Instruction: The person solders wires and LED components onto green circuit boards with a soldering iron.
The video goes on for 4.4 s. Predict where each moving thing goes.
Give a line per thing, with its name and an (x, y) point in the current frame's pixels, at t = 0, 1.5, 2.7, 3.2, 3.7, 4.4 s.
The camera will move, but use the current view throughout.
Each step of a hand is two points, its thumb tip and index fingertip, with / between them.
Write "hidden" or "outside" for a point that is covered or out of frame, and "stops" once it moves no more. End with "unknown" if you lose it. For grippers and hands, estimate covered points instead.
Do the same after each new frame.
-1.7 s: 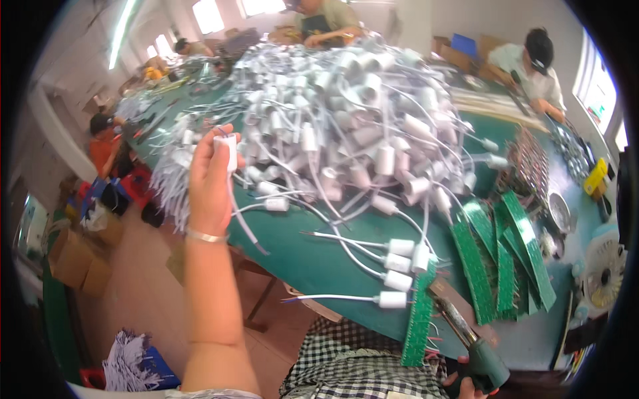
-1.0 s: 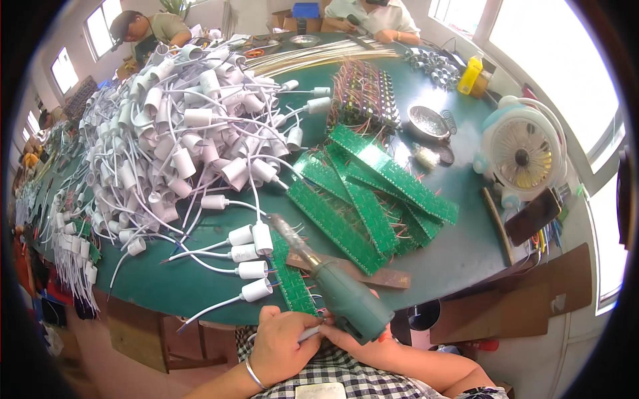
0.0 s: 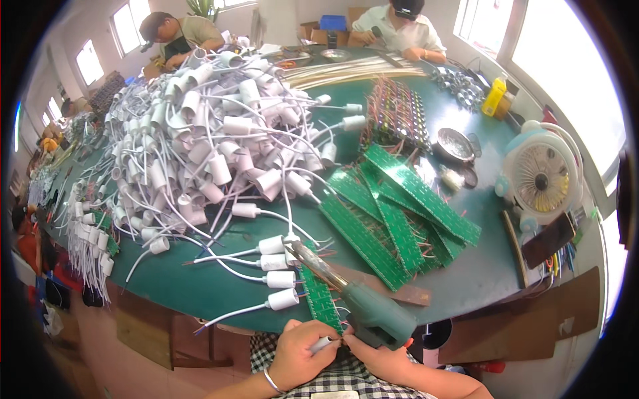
green-handled soldering iron: (359, 299) (387, 341) (390, 342) (385, 341) (396, 336) (404, 329)
white lamp socket with cord: (321, 345) (291, 314) (292, 315) (290, 312) (292, 311) (286, 313)
left hand: (339, 346)/(337, 339) (299, 317)/(296, 315) (301, 316)/(297, 316) (299, 314)/(297, 312) (300, 313)/(298, 312) (294, 327)/(280, 309)
right hand: (344, 343)/(342, 332) (387, 365)/(395, 342) (387, 366)/(399, 334) (384, 365)/(396, 335) (389, 358)/(395, 339) (397, 356)/(399, 346)

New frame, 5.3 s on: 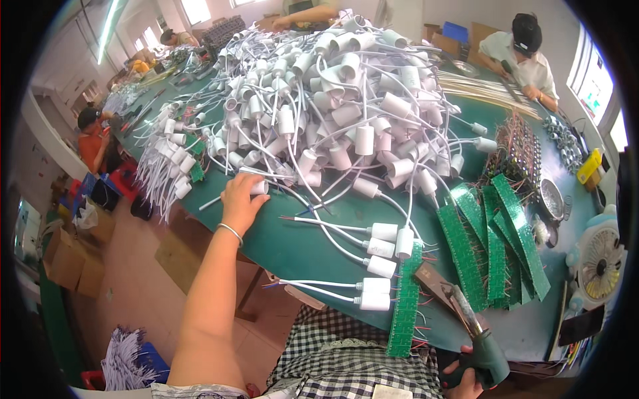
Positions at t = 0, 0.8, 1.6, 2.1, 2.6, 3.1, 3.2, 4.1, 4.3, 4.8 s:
green-handled soldering iron: (481, 341) (463, 352) (444, 363) (441, 362) (434, 366) (431, 366) (430, 365) (432, 366) (429, 364) (437, 365)
white lamp socket with cord: (257, 188) (365, 306) (371, 315) (373, 316) (378, 311) (381, 310) stops
left hand: (264, 196)/(259, 180) (365, 318)/(374, 314) (357, 326)/(372, 314) (363, 321)/(376, 316) (370, 316)/(378, 309) (374, 316)/(381, 310) unknown
right hand: (457, 374)/(461, 356) (446, 377)/(454, 358) (431, 385)/(439, 374) (429, 384)/(436, 375) (423, 386)/(439, 371) (418, 392)/(445, 365) (417, 391)/(444, 365) (421, 391)/(446, 364) (420, 390)/(442, 364) (422, 386)/(447, 362)

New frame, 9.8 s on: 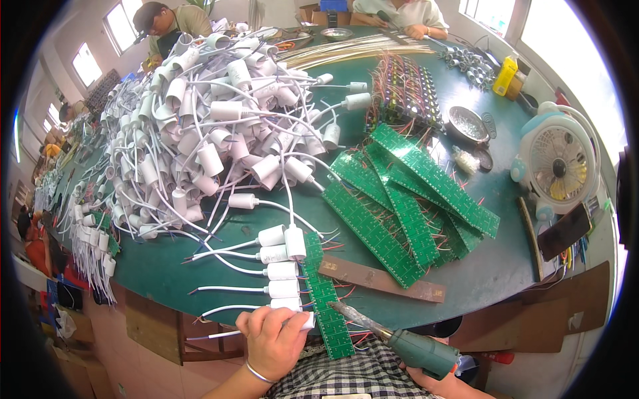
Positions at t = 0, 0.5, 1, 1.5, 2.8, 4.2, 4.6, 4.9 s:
green-handled soldering iron: (404, 343) (405, 344) (397, 349) (395, 348) (401, 346) (419, 333) (427, 324) (430, 322)
left hand: (300, 330)/(305, 319) (300, 329)/(309, 325) (300, 330)/(307, 330) (302, 332)/(307, 333) (302, 337)/(307, 332) (234, 298)/(229, 296) (157, 236)/(154, 231) (201, 214)/(201, 209)
right hand: (399, 366)/(411, 341) (405, 365)/(404, 348) (404, 370)/(403, 358) (403, 370)/(401, 361) (398, 369)/(410, 343) (406, 363)/(411, 345) (410, 352)/(415, 335) (427, 349)/(434, 335)

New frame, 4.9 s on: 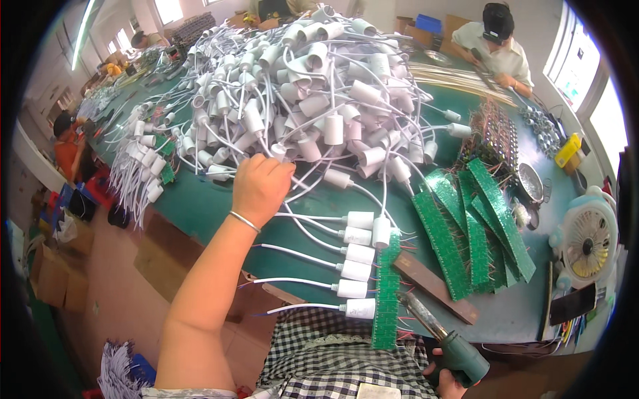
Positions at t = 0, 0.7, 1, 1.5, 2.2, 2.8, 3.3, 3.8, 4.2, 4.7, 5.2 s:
green-handled soldering iron: (449, 342) (448, 340) (449, 335) (433, 349) (424, 365) (418, 364) (422, 364) (417, 364) (419, 363) (416, 362) (423, 362)
white lamp socket with cord: hidden (244, 118) (220, 123) (338, 328) (343, 319) hidden hidden hidden hidden hidden hidden
left hand: (288, 175)/(291, 170) (261, 126)/(241, 117) (225, 123)/(224, 108) (346, 338)/(356, 331) (350, 325)/(352, 325) stops
right hand: (438, 366)/(448, 355) (437, 363)/(444, 362) (435, 359)/(441, 357) (427, 371)/(431, 351) (417, 384)/(431, 366) (416, 384)/(420, 372) (411, 386)/(436, 359) (407, 390)/(434, 361) (417, 383)/(420, 369) stops

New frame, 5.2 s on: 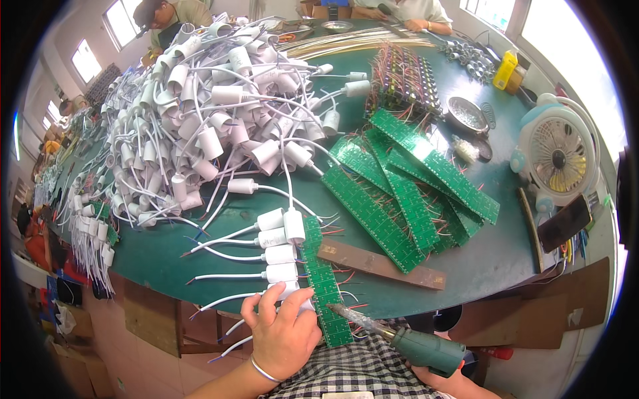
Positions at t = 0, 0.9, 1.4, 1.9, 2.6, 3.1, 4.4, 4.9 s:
right hand: (412, 359)/(406, 345) (412, 359)/(407, 347) (412, 358)/(406, 345) (411, 354)/(407, 343) (411, 355)/(408, 344) (408, 360)/(404, 345) (399, 367)/(413, 335) (413, 358)/(408, 345)

